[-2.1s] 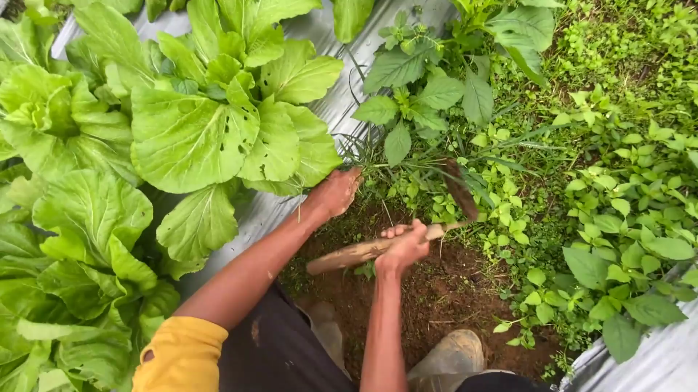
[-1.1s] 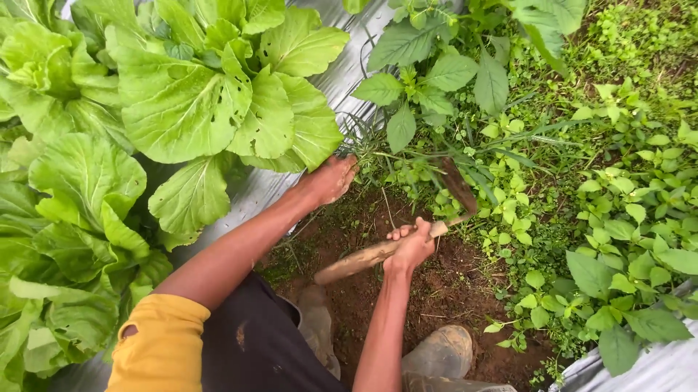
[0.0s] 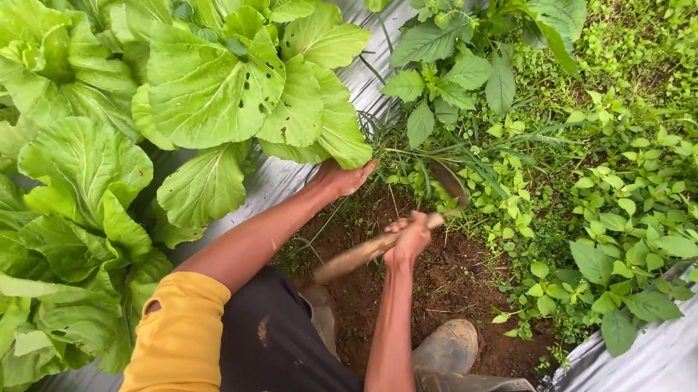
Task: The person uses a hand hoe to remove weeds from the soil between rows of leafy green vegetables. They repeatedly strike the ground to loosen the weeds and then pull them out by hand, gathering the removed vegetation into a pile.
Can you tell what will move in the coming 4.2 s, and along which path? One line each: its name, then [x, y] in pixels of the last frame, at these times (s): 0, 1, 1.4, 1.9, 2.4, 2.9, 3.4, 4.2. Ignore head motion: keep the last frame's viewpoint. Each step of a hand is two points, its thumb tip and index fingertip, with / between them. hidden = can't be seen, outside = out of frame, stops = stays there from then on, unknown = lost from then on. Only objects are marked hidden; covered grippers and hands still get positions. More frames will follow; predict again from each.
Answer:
wooden-handled hand hoe: [419, 226] [421, 225] [403, 222] [407, 223] [428, 225] [415, 222] [400, 218] [434, 227]
left hand: [368, 177]/[349, 184] [372, 176]/[351, 187] [369, 178]/[351, 187] [370, 177]/[355, 184] [367, 179]/[352, 188] [372, 181]/[356, 185] [358, 177]/[361, 183] [360, 142]/[367, 123]
right hand: [413, 213]/[413, 220] [410, 212]/[410, 220] [395, 212]/[395, 218] [398, 213]/[398, 220] [416, 208]/[416, 214] [413, 211]/[414, 217] [390, 211]/[390, 216] [425, 214]/[424, 222]

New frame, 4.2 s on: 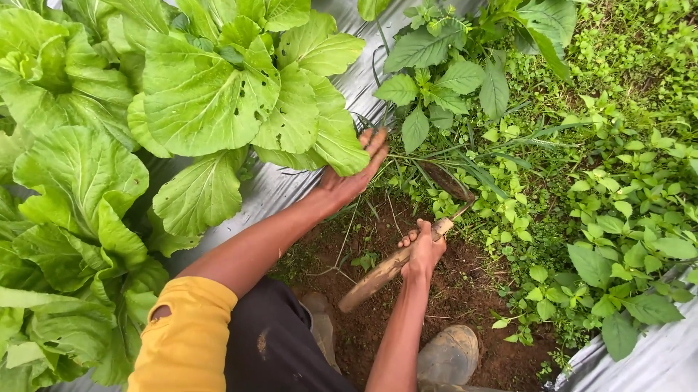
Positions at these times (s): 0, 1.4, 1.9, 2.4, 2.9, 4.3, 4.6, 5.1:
wooden-handled hand hoe: [429, 235] [437, 236] [418, 233] [423, 243] [382, 234] [398, 226] [435, 237] [399, 227]
clump of thin grass weeds: [380, 150] [383, 171] [374, 175] [385, 192] [358, 193] [354, 196] stops
left hand: [354, 150]/[360, 132] [365, 184]/[373, 158] [356, 180]/[364, 159] [368, 186]/[405, 159] [347, 190]/[355, 178] [352, 188]/[366, 171] [344, 188]/[352, 176] [352, 186]/[360, 172]
right hand: [420, 223]/[418, 231] [436, 217]/[431, 227] [419, 215]/[413, 226] [426, 227]/[421, 237] [381, 217]/[376, 224] [410, 221]/[409, 221] [431, 217]/[426, 217] [411, 219]/[409, 218]

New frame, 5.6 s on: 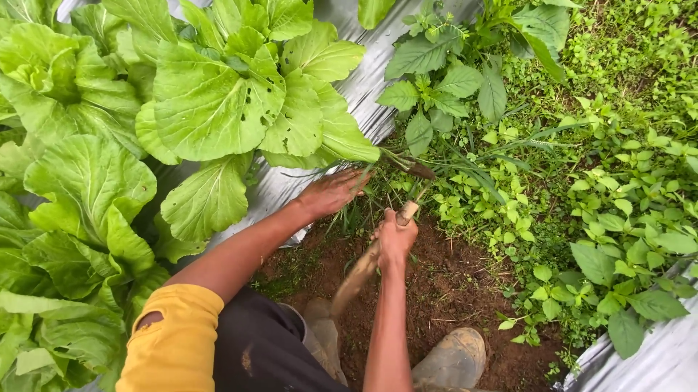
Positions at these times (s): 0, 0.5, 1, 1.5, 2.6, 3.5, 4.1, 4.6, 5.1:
wooden-handled hand hoe: [398, 222] [410, 225] [441, 228] [445, 236] [460, 243] [457, 244] [452, 245] [379, 242] [396, 240]
clump of thin grass weeds: [358, 203] [362, 207] [364, 207] [361, 205] [369, 213] [357, 255] stops
left hand: [359, 191]/[368, 180] [358, 195]/[366, 183] [355, 194]/[364, 182] [355, 196]/[360, 186] [368, 219]/[381, 208] [364, 229]/[396, 217] [365, 189]/[368, 191] [340, 188]/[342, 196] [344, 181]/[344, 186]
right hand: [392, 214]/[392, 216] [404, 213]/[404, 217] [433, 211]/[434, 214] [437, 217]/[441, 220] [457, 225]/[460, 230] [452, 228]/[453, 234] [446, 229]/[447, 238] [372, 225]/[371, 234] [391, 223]/[389, 232]

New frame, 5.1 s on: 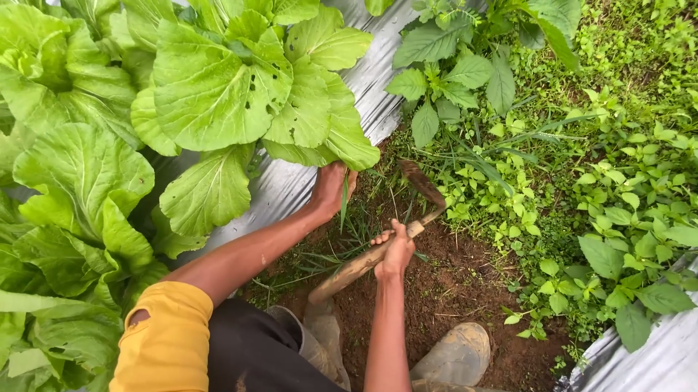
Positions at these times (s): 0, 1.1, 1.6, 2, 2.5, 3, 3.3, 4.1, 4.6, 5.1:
wooden-handled hand hoe: [400, 236] [425, 232] [440, 235] [444, 239] [446, 242] [446, 241] [445, 241] [440, 242] [447, 241] [437, 242]
left hand: [345, 177]/[345, 181] [356, 186]/[360, 187] [372, 200]/[378, 199] [364, 191]/[376, 172] [351, 173]/[361, 173] [357, 230]/[363, 230] [356, 245]/[369, 232] [374, 174]/[370, 179] [373, 238]/[379, 233] [333, 226]/[342, 223]
right hand: [394, 219]/[392, 229] [416, 218]/[412, 225] [432, 220]/[429, 226] [436, 225]/[433, 233] [439, 228]/[437, 238] [440, 228]/[439, 237] [437, 228]/[437, 237] [433, 228]/[432, 236] [438, 227]/[439, 237] [427, 229]/[428, 237]

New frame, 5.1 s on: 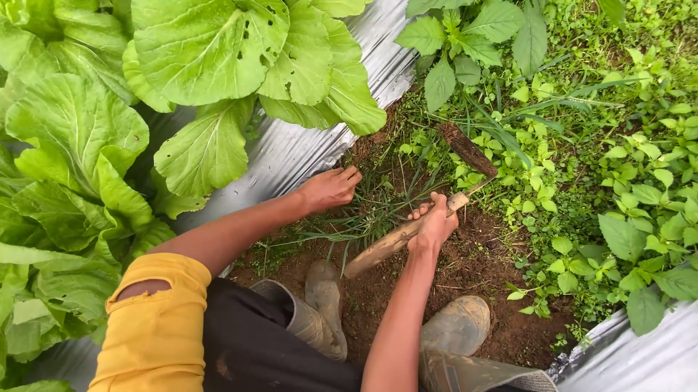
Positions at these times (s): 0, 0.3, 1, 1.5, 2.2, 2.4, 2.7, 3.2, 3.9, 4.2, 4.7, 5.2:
wooden-handled hand hoe: [442, 210] [447, 211] [454, 218] [457, 213] [467, 231] [451, 220] [447, 209] [415, 189] [421, 196] [414, 181] [442, 190] [438, 188]
long-bladed grass weed: [496, 119] [496, 119] [496, 119] [496, 119] [496, 119] [463, 146] [426, 156] [372, 181] [376, 183] [371, 182] [372, 179] [377, 180]
left hand: [335, 189]/[345, 186] [350, 184]/[353, 185] [374, 162]/[375, 167] [401, 170]/[413, 166] [421, 139]/[425, 130] [409, 147]/[413, 142] [385, 153]/[407, 147] [373, 148]/[380, 152] [375, 152]/[377, 152] [368, 151]/[373, 156] stops
right hand: [433, 196]/[433, 204] [437, 196]/[437, 206] [446, 203]/[445, 212] [449, 199]/[448, 207] [462, 211]/[460, 221] [448, 204]/[444, 211] [444, 188]/[438, 197] [412, 173]/[410, 178] [415, 180]/[414, 184] [423, 172]/[421, 177] [433, 176]/[434, 178] [440, 178]/[441, 178]

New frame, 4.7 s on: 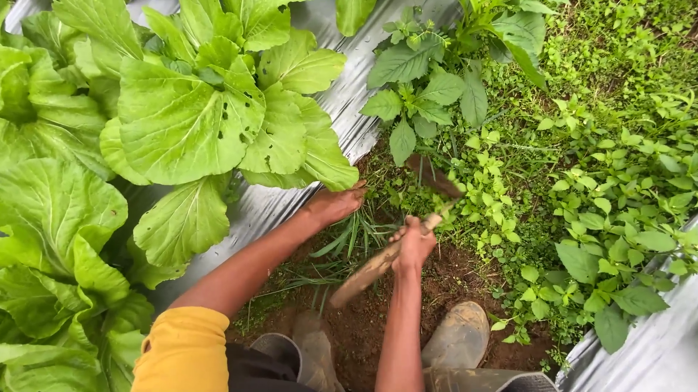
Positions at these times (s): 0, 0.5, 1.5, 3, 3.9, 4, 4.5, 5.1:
wooden-handled hand hoe: [418, 232] [414, 230] [408, 227] [399, 234] [441, 239] [443, 237] [412, 245] [409, 248]
left hand: [347, 197]/[352, 203] [345, 202]/[353, 205] [349, 204]/[360, 207] [374, 199]/[371, 200] [426, 204]/[419, 180] [419, 213]/[411, 190] [397, 219]/[398, 214] [388, 215]/[390, 207]
right hand: [408, 220]/[409, 222] [414, 220]/[415, 220] [411, 211]/[411, 213] [394, 217]/[395, 224] [442, 221]/[441, 226] [442, 222]/[446, 225] [414, 230]/[416, 232] [407, 233]/[411, 234]

